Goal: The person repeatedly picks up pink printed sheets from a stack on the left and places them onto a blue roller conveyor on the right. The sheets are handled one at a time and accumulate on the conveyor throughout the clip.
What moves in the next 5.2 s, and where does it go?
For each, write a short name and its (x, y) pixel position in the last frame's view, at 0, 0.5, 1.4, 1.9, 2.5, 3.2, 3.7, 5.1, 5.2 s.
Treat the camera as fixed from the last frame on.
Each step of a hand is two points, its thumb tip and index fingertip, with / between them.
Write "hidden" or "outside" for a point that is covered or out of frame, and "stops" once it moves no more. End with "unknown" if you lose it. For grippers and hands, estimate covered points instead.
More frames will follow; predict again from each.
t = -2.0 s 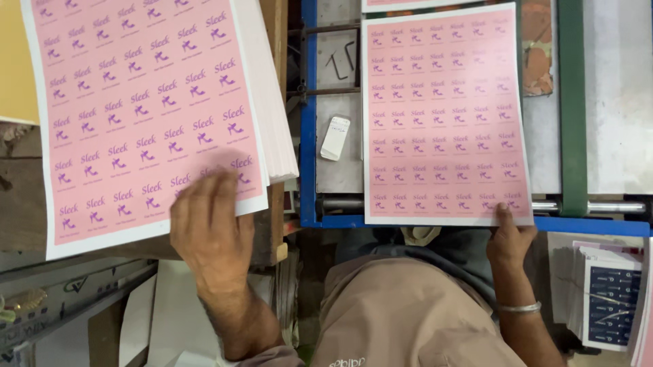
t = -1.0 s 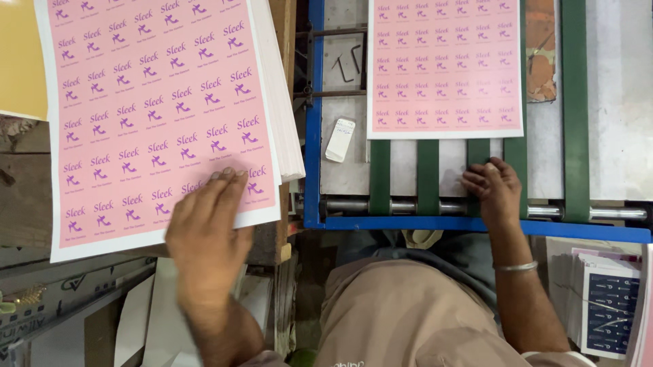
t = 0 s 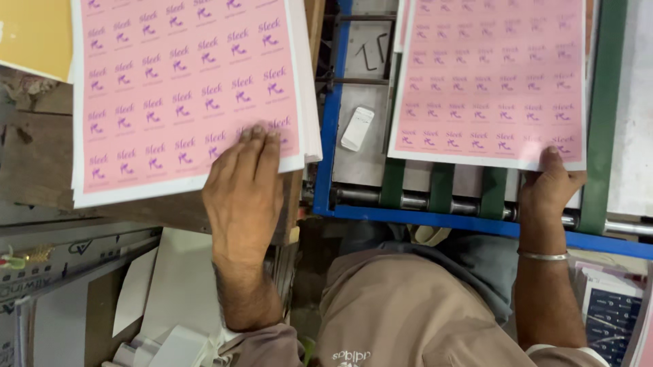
pink printed sheet: (495, 56) (492, 114) (498, 40) (498, 40) hidden hidden hidden hidden hidden
pink printed sheet: (184, 66) (198, 67) (204, 65) (274, 82) (492, 62) (480, 116) (484, 71) (433, 26) (427, 20)
pink printed sheet: hidden hidden hidden (125, 82) (125, 82) (202, 65) (204, 62) (505, 61) (514, 74)
left hand: (275, 159)/(270, 135) (283, 154)/(274, 139) (278, 176)/(273, 144) (342, 190)/(349, 151) (285, 158)/(278, 126) (268, 163)/(275, 148) (273, 169)/(262, 142) (282, 157)/(275, 127) (278, 152)/(274, 129)
right hand: (551, 148)/(564, 141) (524, 221)/(526, 214) (528, 166)/(524, 162) (439, 198)/(414, 167) (550, 162)/(566, 161) (526, 210)/(532, 202) (525, 167)/(521, 161) (552, 165)/(566, 163) (556, 179)/(565, 172)

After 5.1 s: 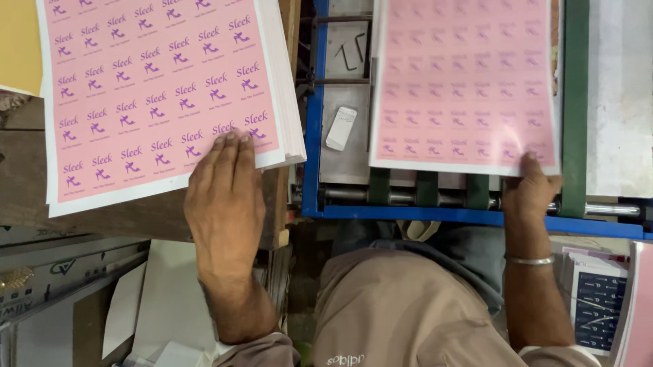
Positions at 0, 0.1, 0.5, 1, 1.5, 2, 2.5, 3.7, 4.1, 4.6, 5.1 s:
pink printed sheet: (464, 59) (475, 71) (463, 116) (462, 74) (431, 44) (431, 44) (431, 44) hidden hidden hidden hidden
pink printed sheet: (155, 66) (155, 66) (163, 71) (160, 76) (148, 79) (192, 105) (385, 72) (451, 65) (453, 34) stops
pink printed sheet: hidden hidden hidden hidden hidden (59, 132) (59, 132) (156, 88) (154, 84) (242, 92) (409, 62)
left hand: (255, 167)/(245, 138) (252, 163)/(245, 140) (245, 171)/(246, 148) (248, 172)/(242, 156) (238, 198)/(229, 163) (324, 183)/(315, 137) (267, 181)/(246, 151) (245, 177)/(240, 154) (244, 183)/(238, 155) (339, 200)/(340, 163) (261, 174)/(239, 143)
right hand: (527, 154)/(540, 150) (532, 167)/(540, 159) (510, 215)/(516, 206) (511, 157)/(522, 160) (497, 160)/(493, 154) (418, 187)/(396, 153) (494, 135)/(510, 114) (499, 150)/(507, 145) (492, 157)/(489, 150) (406, 201)/(387, 165) (494, 134)/(503, 118)

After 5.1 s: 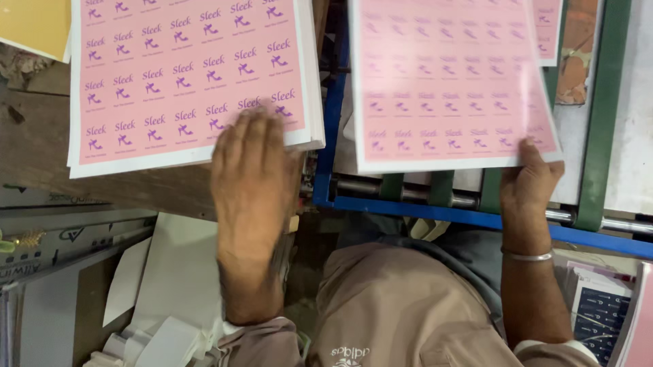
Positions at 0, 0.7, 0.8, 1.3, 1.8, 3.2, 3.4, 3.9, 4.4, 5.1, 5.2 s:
pink printed sheet: (449, 56) (482, 115) (485, 105) (487, 61) (488, 33) hidden hidden hidden hidden hidden hidden
pink printed sheet: (186, 49) (206, 37) (208, 36) (208, 37) (203, 41) (522, 97) (523, 93) (511, 48) (461, 28) (461, 28) hidden
pink printed sheet: hidden hidden hidden hidden hidden (207, 36) (203, 42) (201, 46) (149, 62) (398, 51) (467, 44)
left hand: (295, 153)/(277, 119) (273, 145)/(276, 117) (276, 147)/(279, 117) (274, 154)/(278, 132) (275, 164)/(263, 124) (281, 146)/(278, 126) (280, 153)/(279, 132) (279, 168)/(278, 138) (185, 110)/(191, 101) (325, 169)/(304, 135) (277, 145)/(271, 112)
right hand: (526, 138)/(537, 123) (528, 214)/(540, 202) (531, 203)/(544, 190) (538, 149)/(543, 150) (527, 170)/(524, 162) (541, 207)/(551, 196) (530, 207)/(535, 199) (533, 148)/(545, 146) (507, 155)/(502, 147) (513, 124)/(528, 100) (545, 131)/(567, 117)

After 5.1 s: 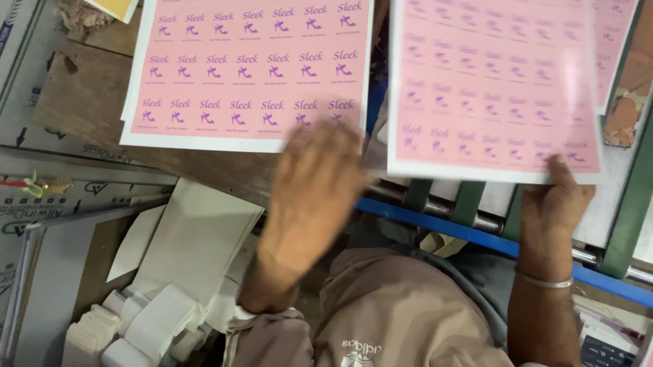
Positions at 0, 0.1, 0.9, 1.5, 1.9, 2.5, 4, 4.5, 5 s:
pink printed sheet: (495, 66) (548, 69) (590, 116) (588, 70) outside outside hidden hidden hidden
pink printed sheet: (250, 39) (250, 39) (277, 34) (280, 37) (244, 28) (484, 84) (559, 72) (566, 46) (566, 46)
pink printed sheet: hidden hidden hidden hidden (337, 64) (337, 64) (275, 27) (237, 41) (429, 67)
left hand: (372, 171)/(358, 134) (327, 140)/(328, 107) (323, 143)/(330, 117) (324, 153)/(334, 121) (258, 128)/(269, 90) (440, 259)/(438, 210) (338, 145)/(335, 117) (273, 103)/(276, 72) (439, 207)/(432, 155)
right hand: (557, 155)/(575, 133) (586, 166)/(610, 156) (546, 233)/(555, 226) (558, 180)/(557, 174) (535, 188)/(530, 179) (555, 176)/(569, 158) (560, 180)/(568, 175) (530, 184)/(525, 172) (526, 147)/(530, 114)

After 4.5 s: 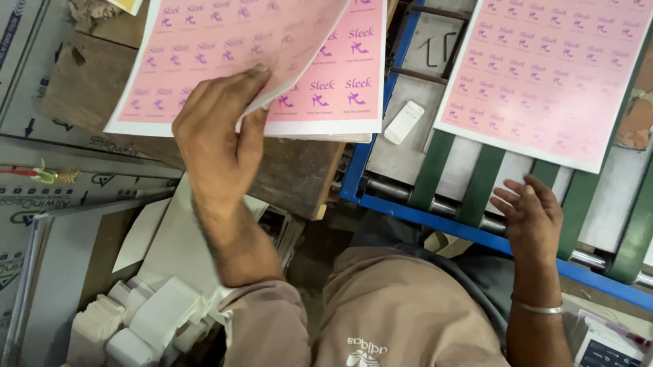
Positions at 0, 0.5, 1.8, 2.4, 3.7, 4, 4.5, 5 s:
pink printed sheet: (235, 41) (426, 68) (535, 109) (540, 68) (540, 68) hidden hidden hidden
pink printed sheet: hidden (213, 37) (275, 24) (274, 27) (599, 102) (585, 121) (591, 80) (534, 53)
pink printed sheet: hidden hidden hidden hidden (273, 20) (274, 23) (269, 28) (233, 36)
left hand: (268, 103)/(271, 72) (431, 209)/(424, 157) (315, 136)/(322, 110) (313, 155)/(318, 116) (319, 126)/(322, 107) (316, 142)/(320, 108) (310, 138)/(318, 113) (279, 106)/(285, 76)
right hand: (530, 187)/(525, 175) (523, 149)/(527, 117) (564, 209)/(572, 205) (560, 194)/(557, 187) (582, 221)/(602, 213) (552, 249)/(562, 241) (562, 195)/(576, 197) (540, 199)/(539, 191)

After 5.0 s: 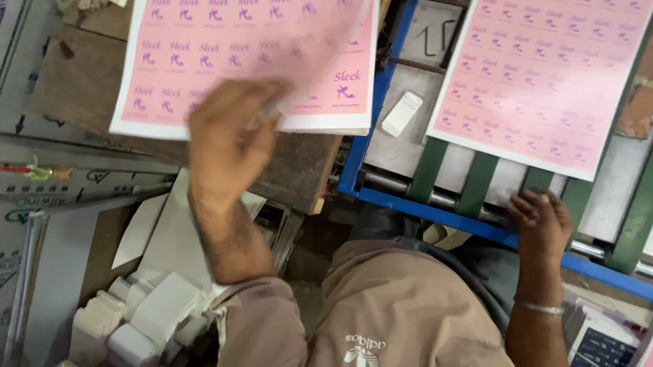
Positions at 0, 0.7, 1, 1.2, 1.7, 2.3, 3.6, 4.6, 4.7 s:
pink printed sheet: (235, 36) (438, 69) (551, 78) (552, 98) (523, 129) (539, 79) hidden hidden hidden
pink printed sheet: (342, 87) (342, 87) (342, 87) (260, 24) (282, 15) (285, 18) (551, 77) (532, 99) (532, 91)
left hand: (282, 106)/(287, 76) (408, 204)/(401, 157) (309, 117)/(313, 89) (316, 125)/(317, 98) (313, 122)/(319, 97) (317, 129)/(324, 98) (336, 119)/(319, 74) (321, 122)/(320, 99) (321, 122)/(320, 99)
right hand: (544, 196)/(543, 187) (534, 150)/(543, 118) (600, 178)/(623, 168) (587, 206)/(608, 205) (556, 233)/(562, 226) (563, 184)/(564, 176) (582, 179)/(601, 169) (555, 197)/(569, 194) (556, 185)/(564, 182)

